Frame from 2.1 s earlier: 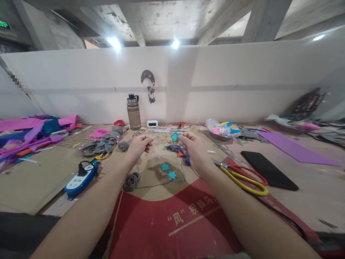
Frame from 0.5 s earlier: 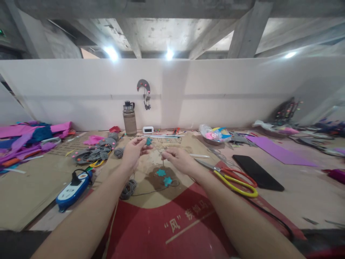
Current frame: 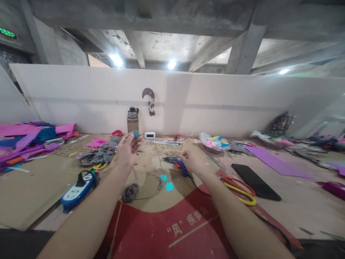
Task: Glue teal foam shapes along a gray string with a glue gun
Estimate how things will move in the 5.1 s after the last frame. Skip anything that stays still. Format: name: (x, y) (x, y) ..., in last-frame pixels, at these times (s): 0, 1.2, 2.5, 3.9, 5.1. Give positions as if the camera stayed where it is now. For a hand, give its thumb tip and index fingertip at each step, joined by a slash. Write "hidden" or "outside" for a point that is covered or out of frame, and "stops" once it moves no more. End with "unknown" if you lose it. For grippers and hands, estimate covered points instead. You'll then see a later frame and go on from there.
teal foam star: (136, 135) (151, 142) stops
blue hot glue gun: (179, 164) (179, 159) (172, 147) (173, 146) (182, 143)
left hand: (135, 134)/(134, 133) (152, 142)/(150, 140) (152, 142)/(150, 143) stops
right hand: (181, 155)/(182, 159) (179, 165)/(181, 165) (170, 157)/(168, 155) (170, 156)/(170, 154) (178, 151)/(178, 149)

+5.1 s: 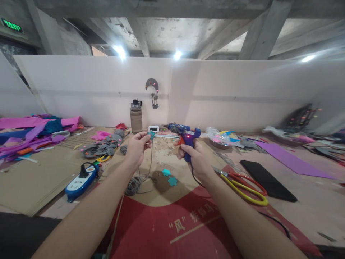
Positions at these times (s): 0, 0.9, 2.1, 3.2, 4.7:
teal foam star: (152, 135) (160, 141) (168, 146) (169, 150) (172, 150)
blue hot glue gun: (186, 136) (178, 153) hidden hidden hidden
left hand: (152, 135)/(149, 135) (159, 142)/(159, 140) (169, 145)/(167, 145) (170, 147)/(169, 149) (167, 148)/(166, 149)
right hand: (182, 144)/(182, 143) (179, 149)/(183, 151) (173, 145)/(173, 148) (172, 148)/(172, 149) (177, 148)/(177, 149)

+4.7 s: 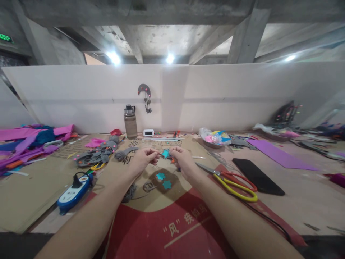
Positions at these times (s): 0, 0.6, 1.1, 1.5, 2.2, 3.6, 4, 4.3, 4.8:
teal foam star: (165, 154) (176, 144) (190, 136) (180, 140) (164, 156) stops
left hand: (160, 152)/(159, 154) (164, 152)/(173, 159) (110, 126)/(127, 124) (145, 148)/(144, 151) (164, 153)/(165, 153) (150, 147)/(148, 155) (164, 153)/(163, 158) (163, 155)/(161, 156) (165, 157)/(163, 155)
right hand: (169, 152)/(170, 153) (180, 144)/(184, 145) (193, 137)/(200, 141) (184, 141)/(188, 142) (166, 153)/(167, 155) (167, 153)/(168, 154) (168, 153)/(168, 154) (166, 153)/(166, 148) (167, 152)/(166, 152)

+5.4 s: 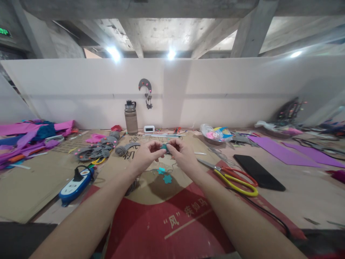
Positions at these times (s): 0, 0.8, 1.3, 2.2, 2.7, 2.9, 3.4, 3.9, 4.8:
teal foam star: (164, 147) (162, 154) (161, 146) (155, 140) (147, 135) (145, 134) stops
blue hot glue gun: hidden hidden hidden (174, 149) (182, 131) (178, 132) (170, 136) stops
left hand: (166, 150)/(164, 149) (163, 147)/(162, 153) (161, 145)/(157, 147) (156, 141)/(154, 141) (149, 138)/(145, 139) stops
right hand: (167, 145)/(167, 147) (165, 150)/(161, 150) (166, 149)/(164, 141) (176, 152)/(177, 153) (177, 141)/(179, 137) (176, 139)/(175, 138) (169, 146)/(168, 142) (168, 146)/(168, 142) (167, 147)/(168, 139)

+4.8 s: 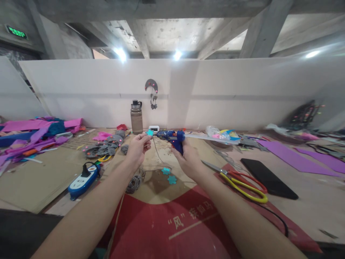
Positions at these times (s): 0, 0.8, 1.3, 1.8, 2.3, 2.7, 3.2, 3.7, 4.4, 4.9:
teal foam star: (150, 133) (150, 133) (160, 140) (167, 144) (165, 144) (165, 145) (166, 147) (169, 148) (170, 149) (171, 150)
blue hot glue gun: (175, 137) (173, 147) (173, 152) (173, 152) (173, 152) (173, 152) (173, 152) (173, 152) hidden hidden
left hand: (153, 136)/(148, 138) (153, 137)/(148, 136) (164, 143)/(158, 143) (170, 147)/(166, 147) (167, 145)/(163, 145) (169, 146)/(162, 146) (171, 148)/(164, 147) (174, 150)/(169, 147) (175, 150)/(176, 147) (176, 153)/(177, 149)

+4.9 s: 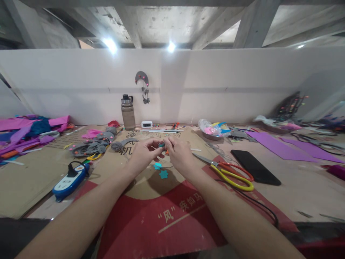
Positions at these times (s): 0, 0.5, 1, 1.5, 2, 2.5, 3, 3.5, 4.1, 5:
left hand: (166, 148)/(167, 144) (165, 146)/(165, 146) (163, 145)/(163, 147) (160, 143)/(160, 144) (162, 144)/(164, 145) (161, 144)/(163, 143) (160, 145)/(162, 142) (162, 145)/(158, 143) (162, 144)/(163, 144) (158, 140)/(158, 143)

